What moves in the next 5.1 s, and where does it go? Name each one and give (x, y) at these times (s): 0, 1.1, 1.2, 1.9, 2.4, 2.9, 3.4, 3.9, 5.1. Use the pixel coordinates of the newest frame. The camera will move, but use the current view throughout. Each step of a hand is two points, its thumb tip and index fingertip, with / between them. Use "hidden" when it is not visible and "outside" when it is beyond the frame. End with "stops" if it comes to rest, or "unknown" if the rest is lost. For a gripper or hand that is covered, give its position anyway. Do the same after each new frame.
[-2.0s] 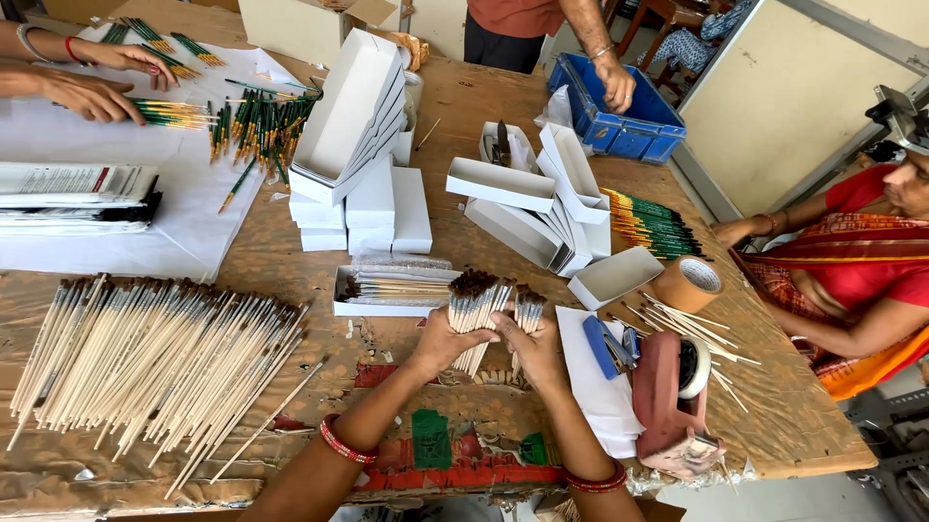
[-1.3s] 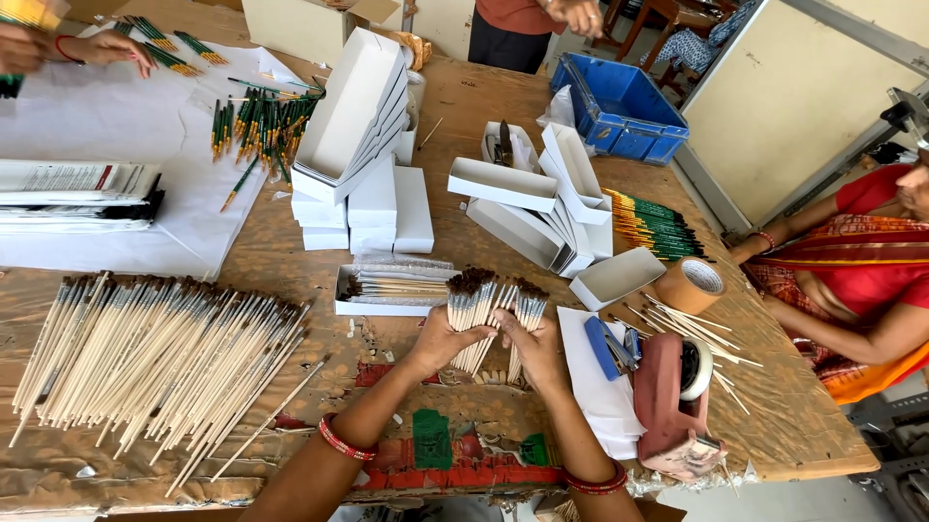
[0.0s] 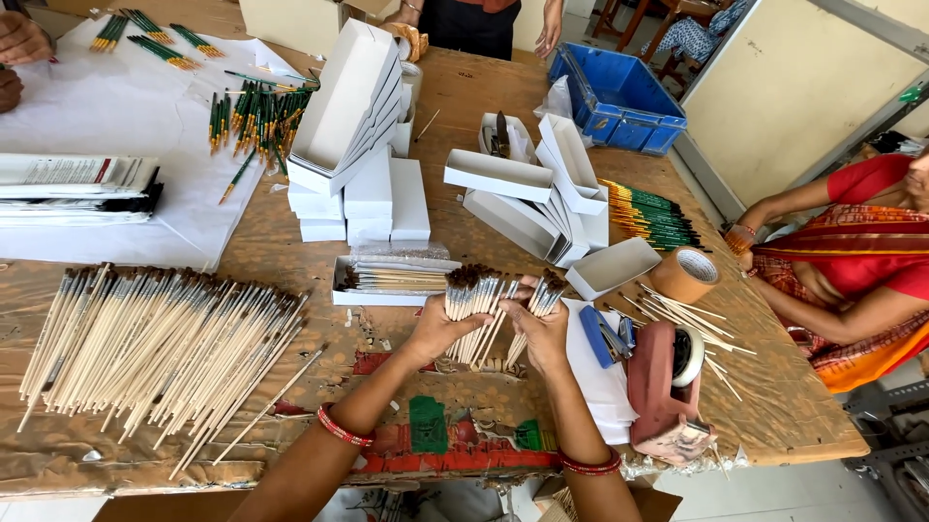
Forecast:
bundle of wooden paintbrushes: (473, 306) (511, 341) (503, 339) (484, 342) (468, 307) (467, 304) (508, 303) (508, 300) (507, 309)
small bunch of wooden paintbrushes: (537, 309) (568, 353) (570, 349) (421, 253) (408, 277) stops
left hand: (488, 320)/(485, 314) (525, 362)/(528, 347) (518, 356)/(523, 344) (489, 369)/(498, 336) (475, 328)/(474, 313) (482, 324)/(479, 306) (524, 322)/(521, 314) stops
right hand: (506, 303)/(520, 280) (539, 349)/(543, 341) (542, 347)/(539, 341) (424, 262)/(417, 254) (470, 271)/(462, 259) (497, 300)/(492, 287) (535, 290)/(535, 278) (558, 282)/(551, 269) (531, 302)/(533, 295)

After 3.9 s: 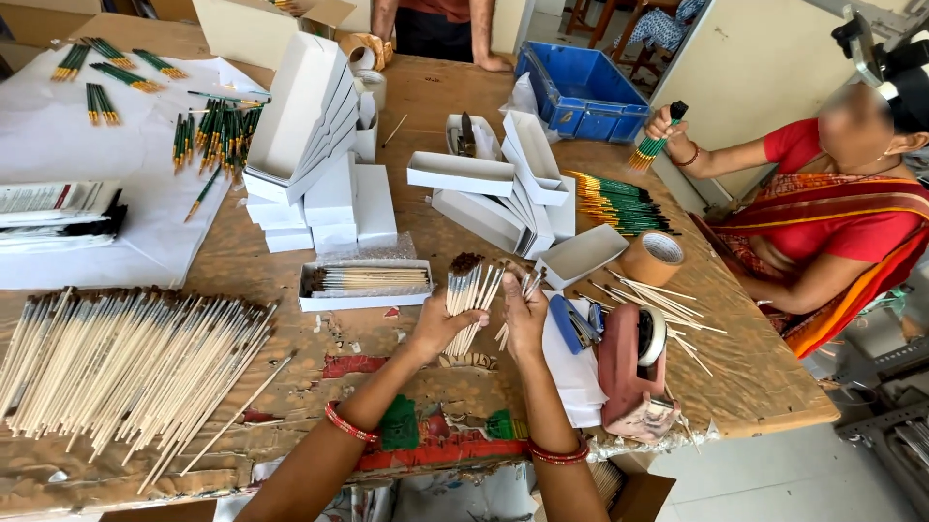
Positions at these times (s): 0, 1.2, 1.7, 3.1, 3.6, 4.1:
small bunch of wooden paintbrushes: (524, 296) (517, 306) (520, 306) (637, 242) (537, 303) (534, 304)
right hand: (515, 277)/(509, 266) (491, 299)/(493, 292) (495, 301)/(494, 294) (617, 226)/(621, 223) (509, 295)/(505, 285) (505, 298)/(503, 293)

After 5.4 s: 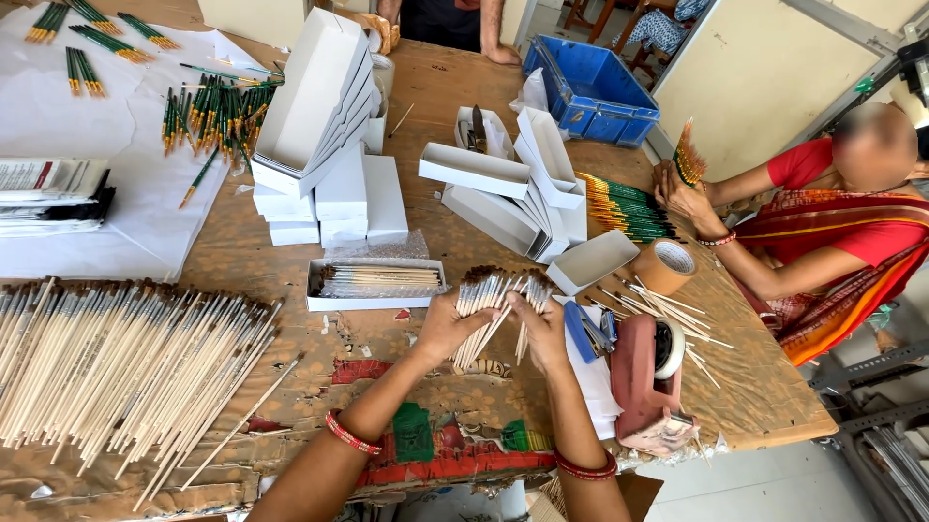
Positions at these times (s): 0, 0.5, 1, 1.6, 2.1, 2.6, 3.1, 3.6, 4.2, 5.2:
bundle of wooden paintbrushes: (480, 306) (481, 307) (481, 305) (479, 305) (480, 304) (465, 301) (342, 369) (205, 367) (450, 290) (473, 307)
small bunch of wooden paintbrushes: (533, 304) (536, 307) (534, 308) (535, 309) (538, 312) (528, 333) (444, 241) (374, 274) stops
left hand: (495, 313)/(492, 305) (500, 317)/(492, 302) (502, 317)/(494, 298) (496, 314)/(492, 299) (491, 310)/(492, 302) (476, 288)/(482, 287) (357, 380)/(329, 358) (216, 357)/(203, 348) (469, 311)/(468, 292) (485, 332)/(491, 313)
right hand: (509, 299)/(509, 294) (510, 301)/(509, 297) (509, 302)/(509, 292) (509, 300)/(510, 287) (523, 290)/(525, 283) (540, 310)/(538, 307) (437, 254)/(433, 251) (430, 297)/(415, 276) (516, 310)/(519, 271) (491, 310)/(490, 287)

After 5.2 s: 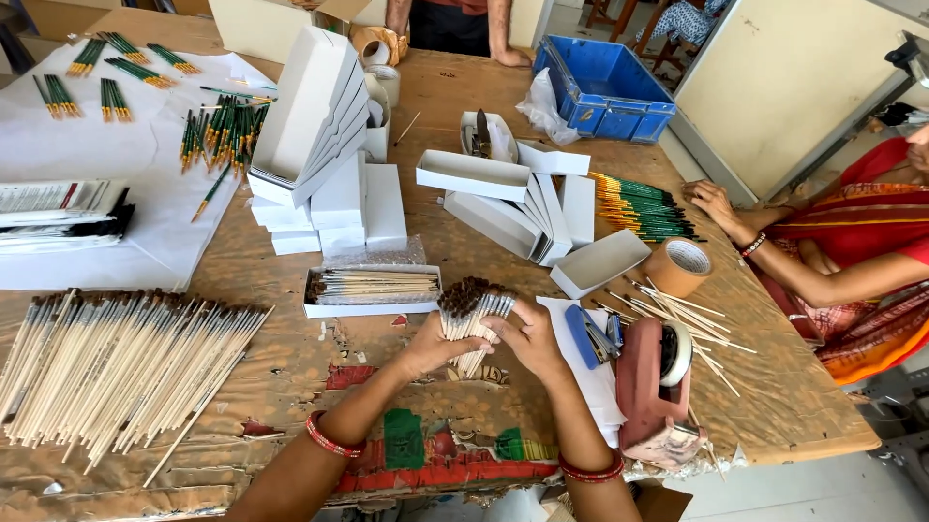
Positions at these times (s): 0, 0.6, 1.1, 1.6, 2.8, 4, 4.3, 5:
bundle of wooden paintbrushes: (470, 319) (462, 298) (465, 300) (466, 300) (461, 301) stops
small bunch of wooden paintbrushes: hidden hidden (520, 297) (521, 306) (512, 308) (517, 307) (518, 308) (629, 265)
left hand: (483, 344)/(489, 325) (474, 324)/(477, 308) (480, 325)/(476, 313) (481, 327)/(478, 315) (479, 325)/(476, 311) (478, 319)/(475, 313) (478, 319)/(479, 309) (482, 328)/(485, 313)
right hand: (488, 322)/(487, 298) (489, 303)/(488, 286) (514, 290)/(509, 274) (505, 296)/(500, 283) (508, 293)/(501, 286) (513, 291)/(508, 288) (493, 302)/(495, 288) (593, 260)/(591, 252)

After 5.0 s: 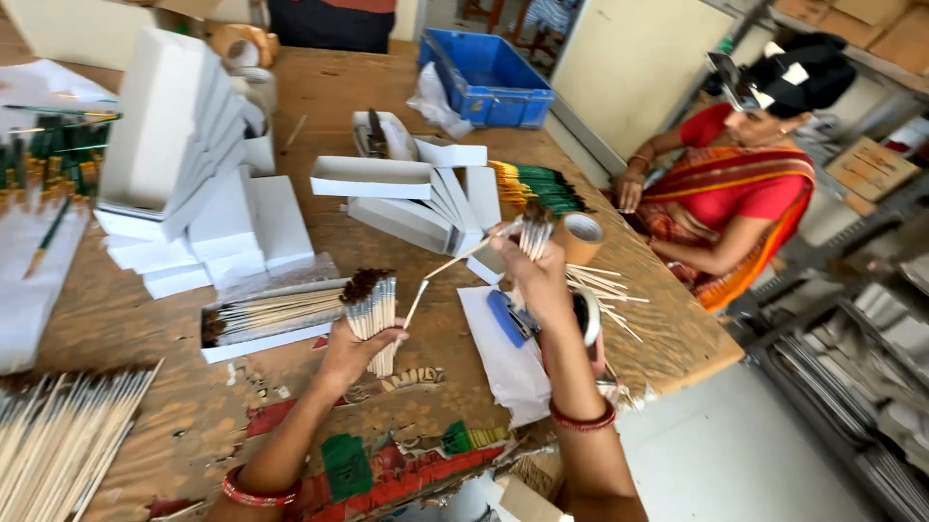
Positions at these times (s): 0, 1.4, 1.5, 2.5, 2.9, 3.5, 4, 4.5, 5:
bundle of wooden paintbrushes: (373, 316) (378, 314) (382, 312) (381, 311) (368, 317) (102, 433) (106, 431) (179, 444) (180, 445)
small bunch of wooden paintbrushes: (531, 244) (434, 294) (434, 299) (441, 301) (426, 317) (317, 276) (293, 321) hidden hidden
open white box of paintbrushes: (276, 320) (276, 320) (276, 320) (276, 320) (276, 320) (276, 320) (276, 320) (276, 320) (299, 329)
bubble wrap sheet: (283, 277) (283, 277) (283, 277) (283, 277) (283, 277) (283, 277) (283, 277) (283, 277) (318, 288)
left hand: (402, 334)/(402, 317) (402, 321)/(400, 313) (403, 323)/(401, 314) (401, 321)/(397, 309) (394, 318)/(391, 305) (167, 420)/(106, 388) (166, 412)/(107, 373) (230, 415)/(245, 385) (197, 469)/(157, 463)
right hand: (497, 245)/(493, 237) (418, 291)/(412, 285) (426, 286)/(420, 281) (413, 297)/(415, 281) (414, 305)/(411, 308) (318, 279)/(307, 270) (333, 337)/(323, 311) (269, 422)/(215, 407) (341, 353)/(331, 338)

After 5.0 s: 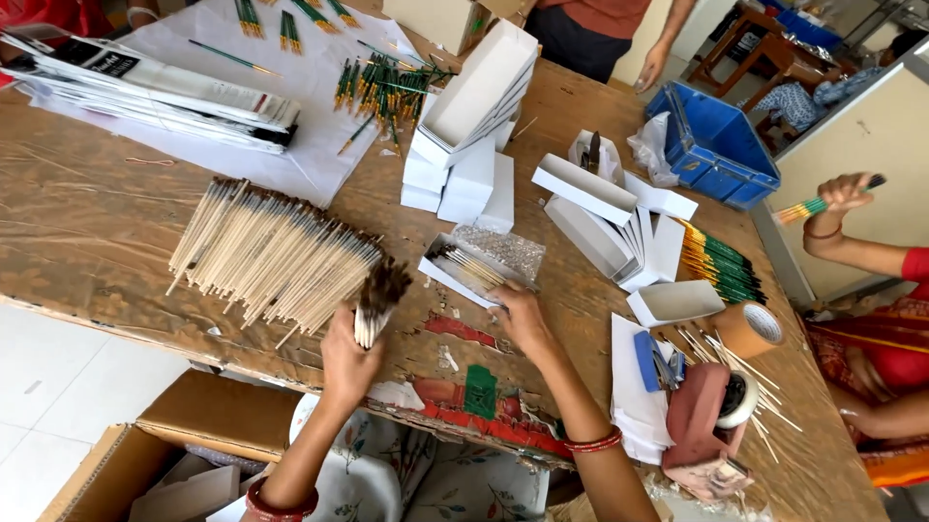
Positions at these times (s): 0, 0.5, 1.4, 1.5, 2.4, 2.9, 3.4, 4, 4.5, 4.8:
bundle of wooden paintbrushes: (374, 307) (346, 341) (498, 311) (486, 316) (431, 313) (439, 312) (451, 329) (515, 377) (504, 383) (499, 392)
open white box of paintbrushes: (472, 274) (496, 369) (477, 391) stops
bubble wrap sheet: (501, 251) (498, 371) (488, 383) (495, 364) (497, 351) (497, 351) (506, 360) (528, 332) stops
left hand: (375, 330)/(358, 310) (382, 357)/(375, 350) (473, 341)/(473, 318) (459, 343)/(456, 321) (430, 350)/(429, 329) (429, 345)/(431, 330) (438, 365)/(440, 336) (490, 401)/(500, 355) (476, 401)/(502, 365) (469, 402)/(491, 366)
right hand: (488, 309)/(488, 294) outside/(556, 486) (516, 371)/(518, 344) (525, 377)/(533, 350) (618, 353)/(620, 354) (635, 345)/(638, 337) (468, 395)/(464, 373) (554, 389)/(552, 371) (513, 406)/(533, 368) (611, 510)/(556, 459)

